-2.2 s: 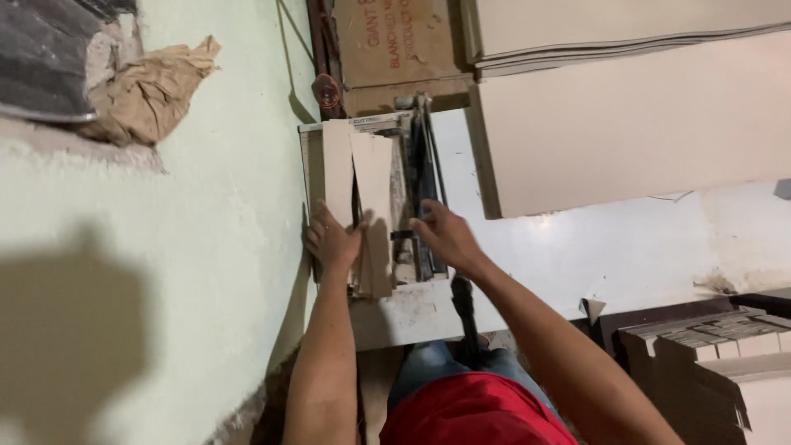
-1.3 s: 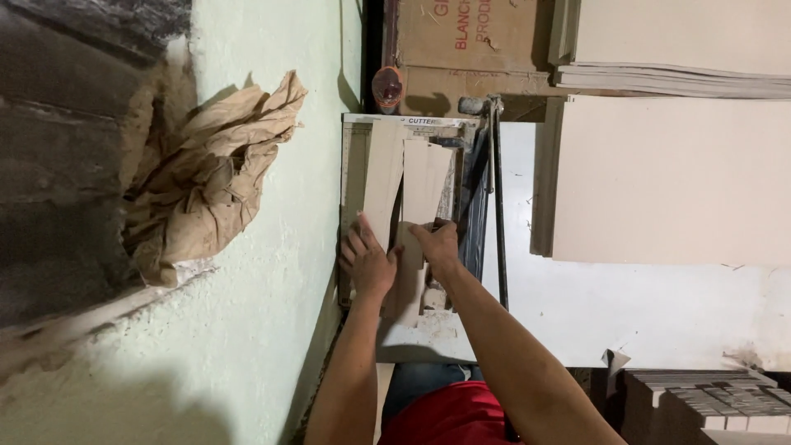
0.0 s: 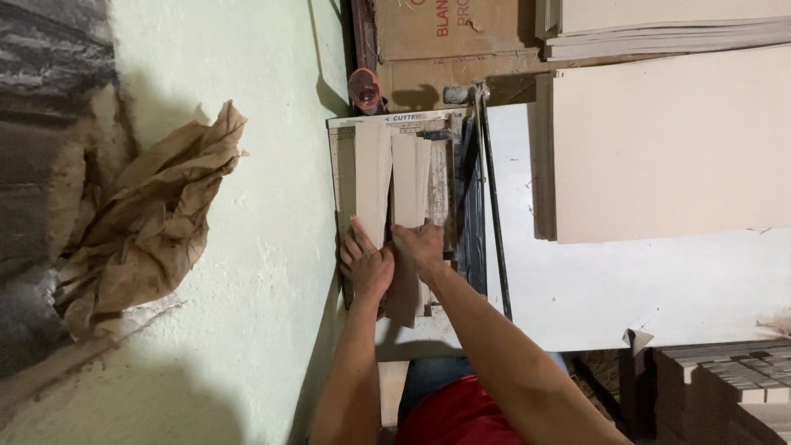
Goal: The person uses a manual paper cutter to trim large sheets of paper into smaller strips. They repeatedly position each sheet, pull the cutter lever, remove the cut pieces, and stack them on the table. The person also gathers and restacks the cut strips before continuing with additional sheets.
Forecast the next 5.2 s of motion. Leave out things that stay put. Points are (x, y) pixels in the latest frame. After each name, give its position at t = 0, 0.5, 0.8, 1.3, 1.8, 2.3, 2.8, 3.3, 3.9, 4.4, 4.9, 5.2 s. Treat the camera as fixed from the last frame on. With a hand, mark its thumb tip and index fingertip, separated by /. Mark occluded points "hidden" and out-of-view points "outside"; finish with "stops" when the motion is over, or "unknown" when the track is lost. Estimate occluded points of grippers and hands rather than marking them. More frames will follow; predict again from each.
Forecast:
bundle of beige paper strips: (394, 220) (394, 221) (406, 221) (392, 225) (391, 225) (392, 226) (451, 226) (379, 212) (392, 226) (401, 233) (420, 258) (552, 282)
left hand: (383, 248)/(352, 220) (384, 244)/(351, 218) (386, 234)/(352, 220) (383, 232)/(351, 220) (383, 233)/(352, 219) (383, 233)/(353, 220) (373, 229)/(354, 216) (364, 212)/(353, 219) (388, 226)/(375, 224) (388, 231)/(378, 239) (414, 249)/(410, 247) (547, 313)/(540, 309)
right hand: (391, 225)/(414, 230) (390, 225)/(422, 220) (405, 225)/(433, 220) (389, 231)/(425, 225) (383, 230)/(424, 223) (385, 230)/(420, 230) (436, 217)/(458, 211) (369, 217)/(402, 206) (387, 224)/(416, 235) (387, 243)/(428, 238) (421, 279)/(454, 241) (574, 365)/(631, 265)

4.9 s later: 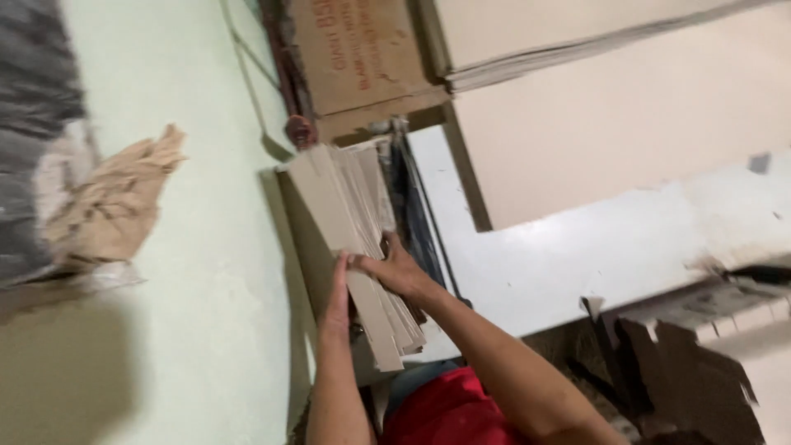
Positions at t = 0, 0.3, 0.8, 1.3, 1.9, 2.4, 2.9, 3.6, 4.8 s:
bundle of beige paper strips: (361, 251) (442, 218) (684, 252) (583, 265) (581, 254) (575, 260) (574, 257) (673, 308) (656, 264)
left hand: (356, 246)/(357, 250) (449, 247)/(452, 254) (674, 304)/(673, 230) (583, 294)/(606, 252) (579, 281)/(577, 242) (573, 287)/(582, 240) (577, 283)/(585, 233) (651, 330)/(652, 258) (645, 296)/(643, 235)
right hand: (353, 255)/(388, 231) (459, 265)/(496, 192) (635, 326)/(638, 291) (640, 313)/(646, 285) (571, 280)/(584, 244) (594, 280)/(598, 242) (592, 279)/(601, 236) (695, 329)/(660, 268) (685, 286)/(715, 224)

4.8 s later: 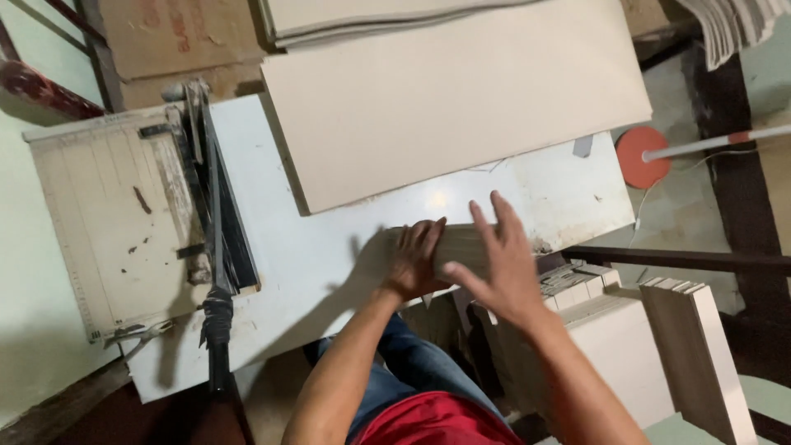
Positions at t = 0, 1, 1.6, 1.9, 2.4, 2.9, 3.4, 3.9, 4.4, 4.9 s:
bundle of beige paper strips: (460, 256) (414, 254) (451, 258) (435, 260) (444, 251) (414, 240) (417, 239) (425, 246) (534, 286) (577, 362)
left hand: (453, 289)/(446, 225) (416, 274)/(413, 227) (444, 293)/(431, 224) (432, 288)/(408, 230) (430, 278)/(415, 224) (406, 265)/(416, 215) (405, 266)/(416, 219) (417, 268)/(432, 222) (513, 301)/(458, 293) (572, 303)/(520, 304)
right hand: (444, 275)/(472, 207) (453, 279)/(448, 223) (504, 288)/(492, 221) (452, 314)/(456, 219) (437, 279)/(443, 209) (443, 276)/(440, 220) (441, 271)/(441, 221) (449, 279)/(455, 231) (565, 321)/(575, 294) (582, 398)/(616, 393)

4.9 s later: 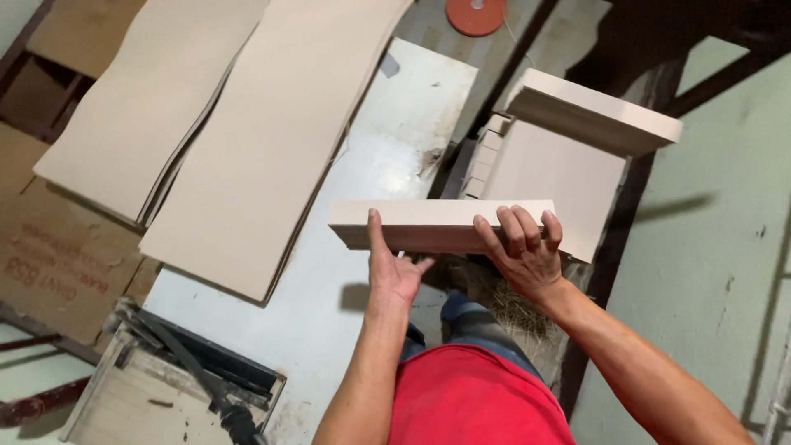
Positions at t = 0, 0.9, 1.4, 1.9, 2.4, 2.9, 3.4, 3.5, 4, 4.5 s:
bundle of beige paper strips: (442, 224) (566, 174) (568, 154) (564, 158) (567, 155) (573, 154) (574, 146) (575, 147) (564, 140) (564, 140)
left hand: (371, 203)/(388, 224) (546, 128)/(534, 138) (550, 80)/(522, 107) (547, 82)/(509, 116) (551, 59)/(512, 93) (554, 66)/(523, 92) (543, 64)/(517, 86) (550, 62)/(524, 84) (515, 92)/(494, 104) (426, 271)/(410, 262)
right hand: (482, 238)/(481, 216) (674, 173)/(678, 166) (667, 142)/(676, 142) (657, 148)/(660, 147) (665, 142)/(659, 149) (671, 142)/(656, 154) (688, 115)/(654, 141) (688, 112)/(653, 140) (692, 144)/(657, 162) (580, 316)/(580, 310)

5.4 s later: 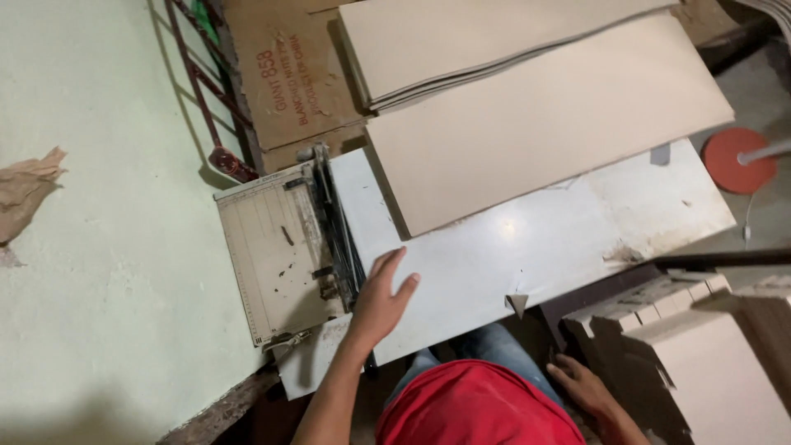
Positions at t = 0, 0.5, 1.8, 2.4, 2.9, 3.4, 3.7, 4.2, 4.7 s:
large beige paper sheet: (550, 124) (550, 124) (532, 117) (472, 169) (472, 169) (521, 148) (506, 185) (486, 192) (462, 165)
black-handled paper cutter lever: (344, 253) (344, 253) (344, 253) (344, 253) (361, 258) stops
left hand: (416, 274)/(404, 246) (435, 233)/(409, 229) (443, 226)/(447, 227) (323, 384)/(326, 381) (311, 388)/(312, 384) (305, 379)/(307, 376) (300, 385)/(302, 382) (328, 348)/(329, 344) (327, 266)/(320, 246)
right hand: (550, 366)/(555, 357) (485, 291)/(490, 259) (520, 191)/(526, 209) (404, 291)/(407, 280) (376, 301)/(368, 291) (489, 235)/(497, 237) (454, 275)/(463, 280) (427, 292)/(437, 292) (402, 263)/(406, 272)

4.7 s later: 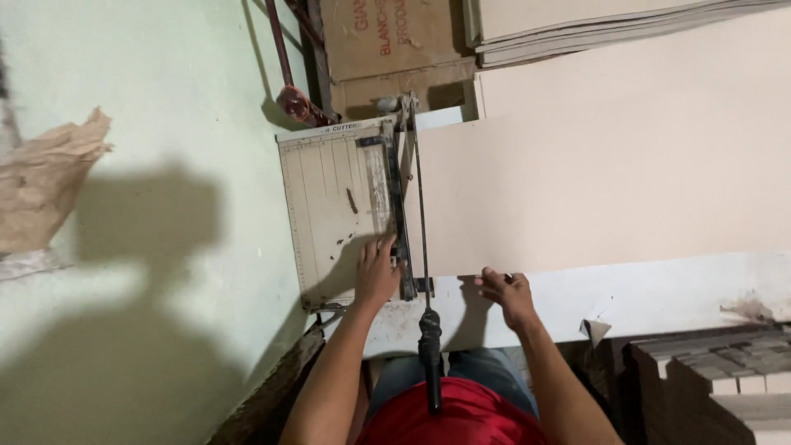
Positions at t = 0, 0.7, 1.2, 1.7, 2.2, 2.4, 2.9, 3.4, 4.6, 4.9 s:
large beige paper sheet: (606, 183) (576, 189) (587, 180) (611, 189) (611, 189) (611, 189) (616, 208) (597, 185) (616, 183) (608, 191)
narrow beige paper strip: hidden hidden hidden (413, 200) (409, 219) (374, 222) (325, 207) stops
narrow beige paper strip: hidden hidden hidden hidden hidden hidden hidden hidden (406, 207) (339, 206)
left hand: (400, 261)/(395, 233) (417, 240)/(409, 197) (413, 252)/(407, 198) (416, 253)/(409, 196) (427, 265)/(421, 258) (398, 296)/(398, 295) (377, 255)/(380, 232) (416, 258)/(409, 202) (416, 282)/(414, 281) (356, 274)/(366, 267)
right hand: (481, 268)/(482, 276) (478, 269)/(480, 273) (465, 290)/(468, 296) (431, 339)/(448, 303) (430, 347)/(444, 305) (485, 298)/(484, 300) (523, 280)/(528, 293) (491, 264)/(488, 279) (482, 298)/(480, 294) (531, 263)/(531, 274)

